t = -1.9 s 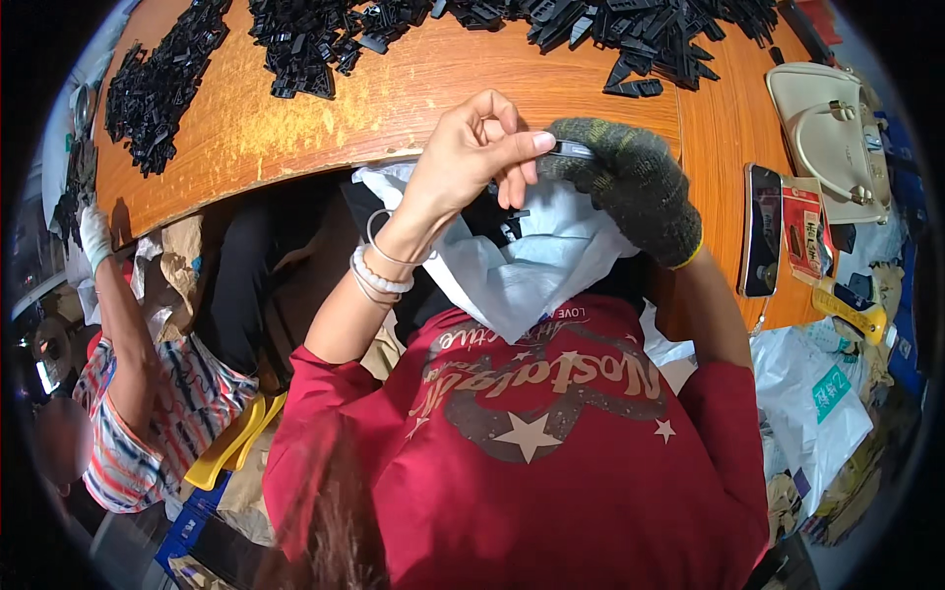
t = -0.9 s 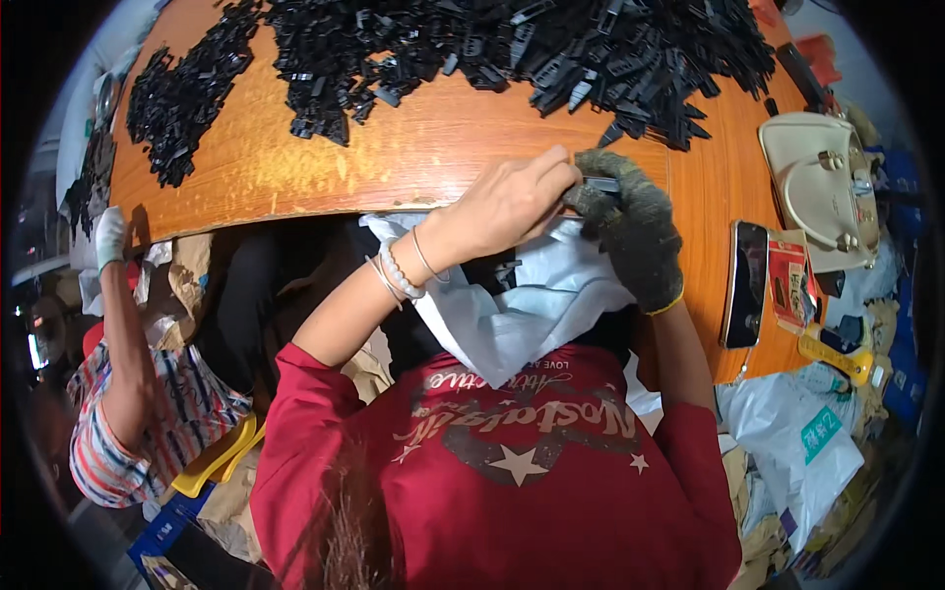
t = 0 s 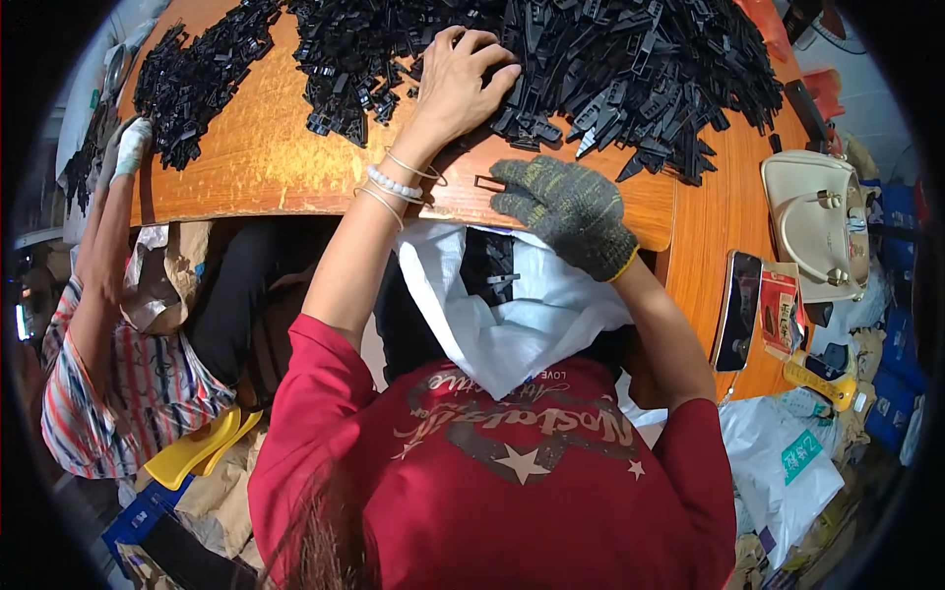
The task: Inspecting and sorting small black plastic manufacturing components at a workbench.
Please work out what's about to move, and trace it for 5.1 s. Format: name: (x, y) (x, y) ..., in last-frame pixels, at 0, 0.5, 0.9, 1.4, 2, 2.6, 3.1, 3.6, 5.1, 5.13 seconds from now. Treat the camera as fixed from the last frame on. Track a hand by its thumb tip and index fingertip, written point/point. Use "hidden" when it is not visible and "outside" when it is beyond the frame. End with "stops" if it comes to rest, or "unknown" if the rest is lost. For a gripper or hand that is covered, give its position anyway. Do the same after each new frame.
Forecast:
black plastic clip body with wire loop: (493, 184) (522, 194) (580, 207) (575, 211) (545, 205) (547, 205) (571, 246) (524, 273) hidden hidden
left hand: (513, 71)/(506, 58) (504, 136)/(504, 126) (541, 175)/(519, 162) (552, 208)/(544, 196) (537, 216)/(539, 199) (538, 213)/(533, 196) (531, 220)/(533, 211) (528, 189)/(492, 173) (537, 198)/(536, 178) (536, 198)/(536, 178)
right hand: (517, 214)/(499, 194) (542, 223)/(528, 205) (582, 233)/(588, 205) (582, 235)/(578, 205) (557, 230)/(566, 214) (561, 221)/(569, 204) (588, 256)/(573, 223) (557, 298)/(547, 255) (597, 233)/(579, 210) (597, 234)/(579, 211)

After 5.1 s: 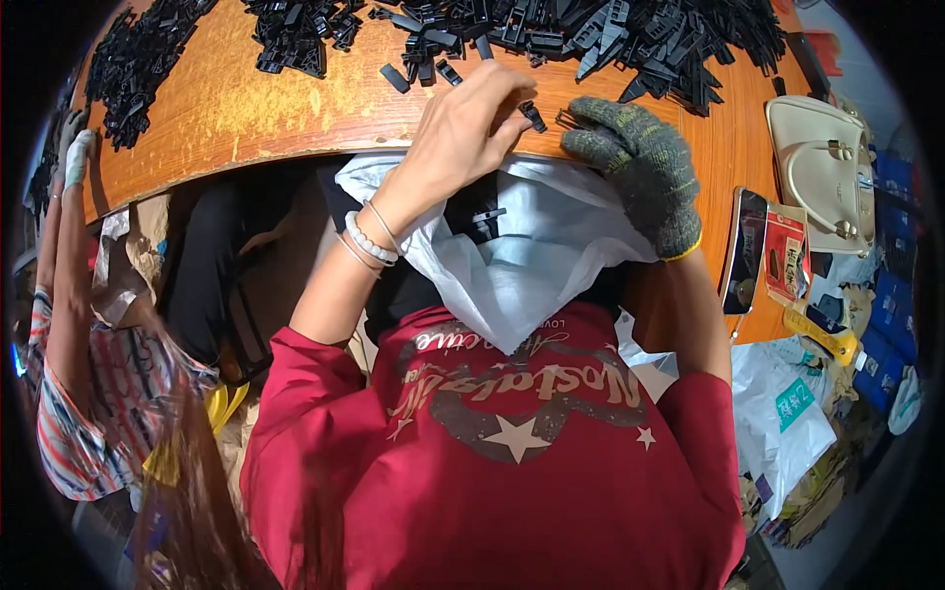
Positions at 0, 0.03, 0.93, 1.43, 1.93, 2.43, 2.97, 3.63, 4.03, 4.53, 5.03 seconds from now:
black plastic clip body with wire loop: (573, 121) (573, 121) (571, 129) (546, 121) (592, 146) (558, 201) hidden hidden hidden hidden hidden
black plastic clip body with wire loop: hidden hidden hidden hidden hidden hidden hidden (603, 116) (616, 133) (600, 128) (576, 130)
small black plastic lever: (533, 117) (534, 119) (546, 123) (533, 121) (556, 144) hidden hidden hidden hidden hidden hidden
left hand: (526, 120)/(525, 98) (526, 121)/(525, 98) (540, 133)/(536, 116) (535, 133)/(530, 114) (554, 129)/(543, 129) (540, 61)/(492, 53) (509, 37)/(491, 29) (548, 51)/(502, 55) (552, 122)/(545, 105) (556, 126)/(554, 109) (563, 134)/(573, 115)
right hand: (594, 160)/(575, 134) (595, 161)/(575, 135) (584, 143)/(582, 115) (556, 142)/(569, 115) (606, 166)/(593, 122) (573, 204)/(560, 174) (571, 179)/(562, 173) (599, 149)/(582, 121) (603, 158)/(593, 136) (602, 143)/(604, 113) (573, 144)/(591, 125)

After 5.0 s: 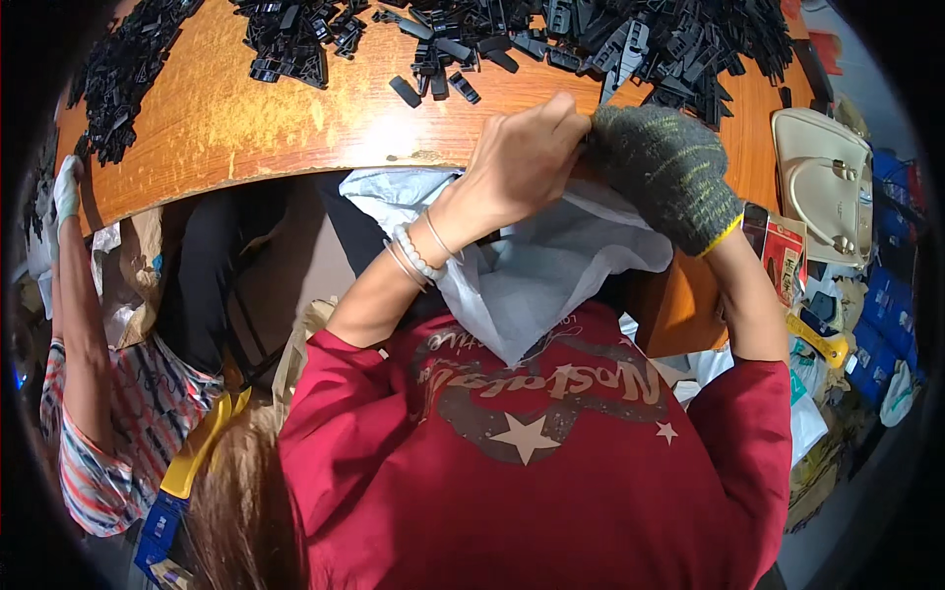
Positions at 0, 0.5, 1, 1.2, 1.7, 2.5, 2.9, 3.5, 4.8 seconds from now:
black plastic clip body with wire loop: (588, 143) (597, 148) (610, 178) (604, 180) (565, 216) hidden hidden hidden hidden
black plastic clip body with wire loop: hidden hidden hidden hidden hidden (579, 121) (561, 121) (593, 139) (560, 134)
small black plastic lever: (561, 138) (541, 146) (578, 172) (572, 179) hidden hidden hidden hidden hidden
left hand: (573, 145)/(585, 128) (547, 159)/(533, 139) (573, 169)/(569, 154) (575, 182)/(564, 172) (524, 54)/(522, 38) (545, 132)/(555, 112) (477, 75)/(480, 52) (529, 134)/(529, 117) (543, 147)/(541, 125)
right hand: (584, 158)/(602, 138) (614, 172)/(616, 125) (634, 192)/(622, 156) (617, 199)/(612, 163) (594, 226)/(578, 198) (600, 143)/(598, 104) (580, 163)/(566, 140) (595, 170)/(578, 148) (557, 151)/(573, 127)

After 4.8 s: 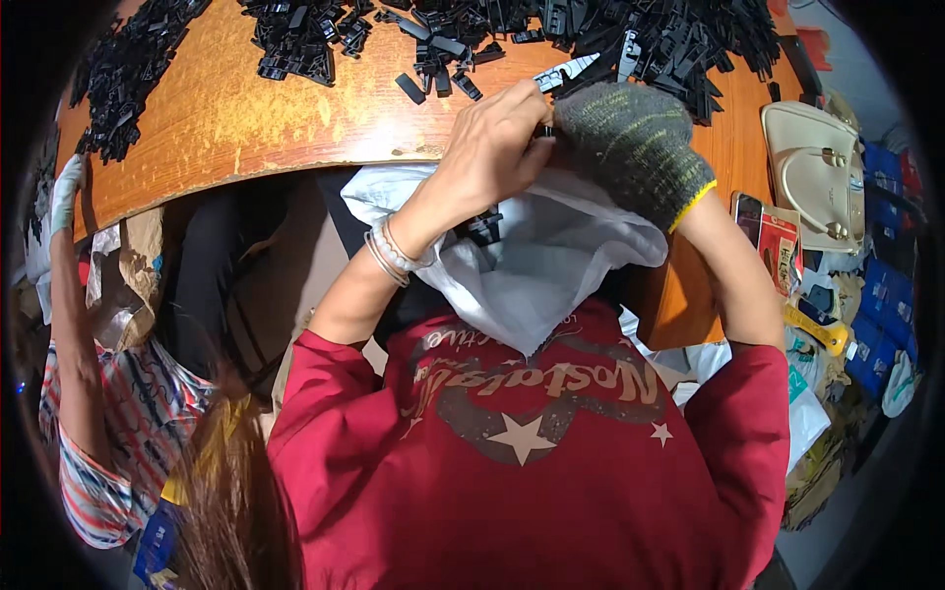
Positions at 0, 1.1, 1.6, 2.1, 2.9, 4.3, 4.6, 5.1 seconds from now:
black plastic clip body with wire loop: (558, 133) (600, 166) (559, 188) hidden hidden hidden hidden hidden
black plastic clip body with wire loop: (565, 71) (565, 71) (565, 71) (582, 120) (575, 153) (590, 183) (592, 187) hidden
small black plastic lever: (543, 131) (571, 166) hidden hidden hidden hidden hidden hidden
small black plastic lever: hidden hidden hidden hidden (539, 143) (554, 175) (555, 176) hidden
left hand: (542, 145)/(540, 123) (565, 153)/(556, 167) (563, 101)/(535, 88) (566, 137)/(538, 135) (528, 149)/(533, 133) (552, 168)/(543, 165) (556, 160)/(527, 158) (546, 100)/(544, 89)
right hand: (556, 149)/(571, 126) (609, 182)/(592, 142) (602, 198)/(585, 166) (566, 161)/(574, 105) (574, 165)/(579, 136) (581, 187)/(570, 156) (575, 199)/(570, 164) (615, 157)/(610, 130)

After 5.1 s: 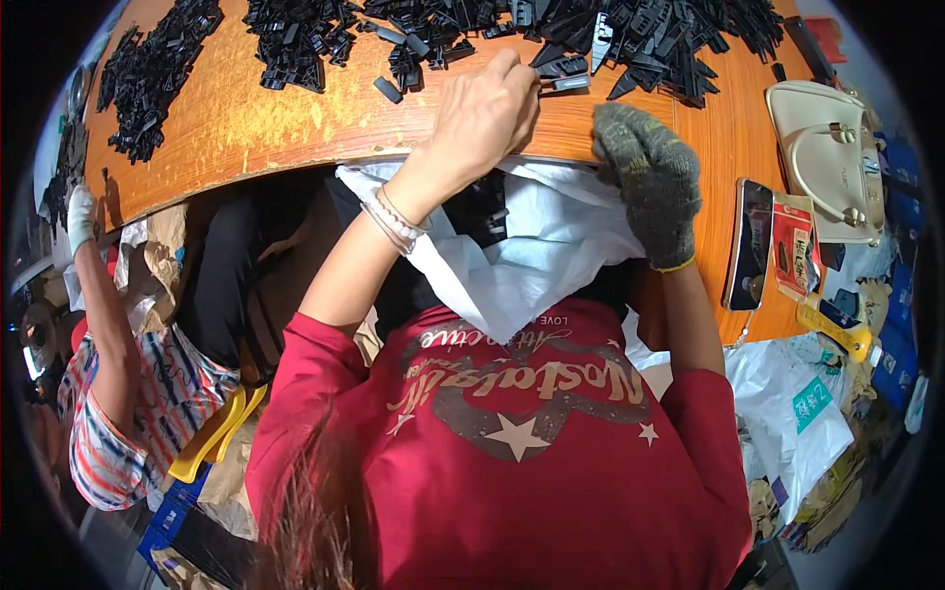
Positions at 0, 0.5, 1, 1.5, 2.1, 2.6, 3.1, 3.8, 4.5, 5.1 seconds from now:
black plastic clip body with wire loop: (564, 86) (545, 131) (559, 132) (570, 121) (522, 111) (542, 126) (565, 144) hidden hidden hidden
black plastic clip body with wire loop: hidden hidden hidden hidden hidden hidden (546, 68) (553, 84) (546, 115) (543, 112)
small black plastic lever: hidden hidden (509, 94) (524, 110) (507, 112) (502, 119) (522, 144) hidden hidden hidden
left hand: (529, 93)/(526, 81) (466, 55)/(454, 47) (510, 107)/(497, 90) (515, 116)/(518, 99) (509, 123)/(511, 104) (506, 127)/(509, 107) (511, 135)/(514, 132) (530, 97)/(512, 85) (467, 87)/(461, 74) (497, 122)/(505, 101)
right hand: (599, 142)/(592, 116) (553, 152)/(545, 118) (557, 155)/(557, 120) (579, 154)/(569, 122) (539, 145)/(549, 124) (506, 153)/(525, 114) (575, 174)/(551, 138) (599, 150)/(585, 126) (571, 142)/(556, 124) (577, 147)/(557, 122)

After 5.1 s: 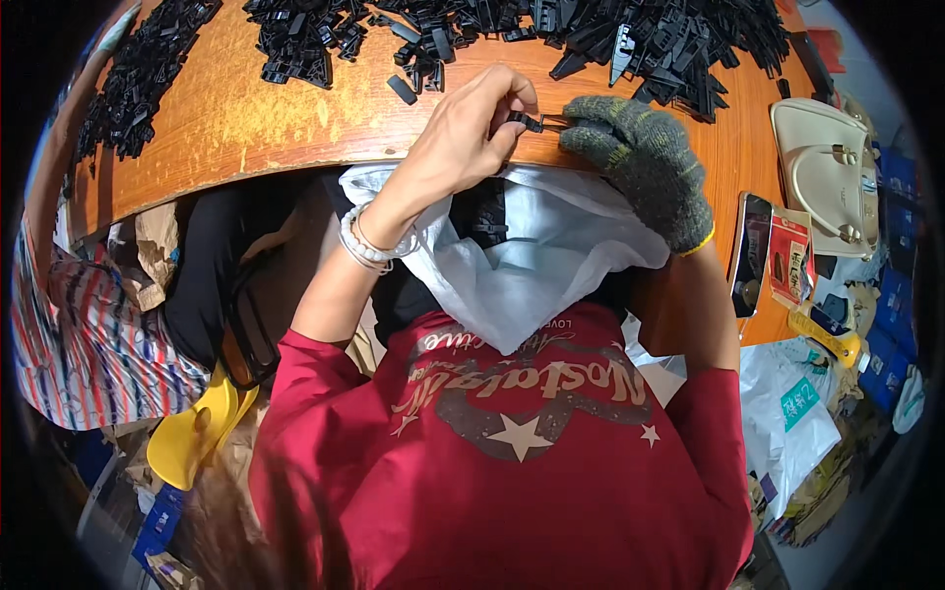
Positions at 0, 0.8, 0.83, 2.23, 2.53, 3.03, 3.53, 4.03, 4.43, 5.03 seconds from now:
black plastic clip body with wire loop: (564, 122) (522, 121) (527, 120) hidden hidden hidden hidden hidden hidden hidden
black plastic clip body with wire loop: hidden hidden hidden (566, 63) (558, 81) (570, 123) (583, 115) (565, 116) (537, 111) (538, 109)
left hand: (512, 127)/(522, 106) (515, 129)/(525, 91) (517, 127)/(526, 88) (567, 90)/(532, 75) (539, 95)/(518, 86) (467, 46)/(423, 39) (537, 103)/(521, 90) (521, 115)/(529, 98) (518, 119)/(523, 93) (524, 114)/(516, 88)
right hand: (589, 156)/(571, 130) (546, 148)/(544, 128) (546, 137)/(548, 120) (572, 209)/(558, 173) (599, 169)/(592, 126) (576, 148)/(568, 119) (588, 142)/(579, 121) (590, 148)/(572, 125) (553, 130)/(565, 109) (550, 115)/(562, 98)

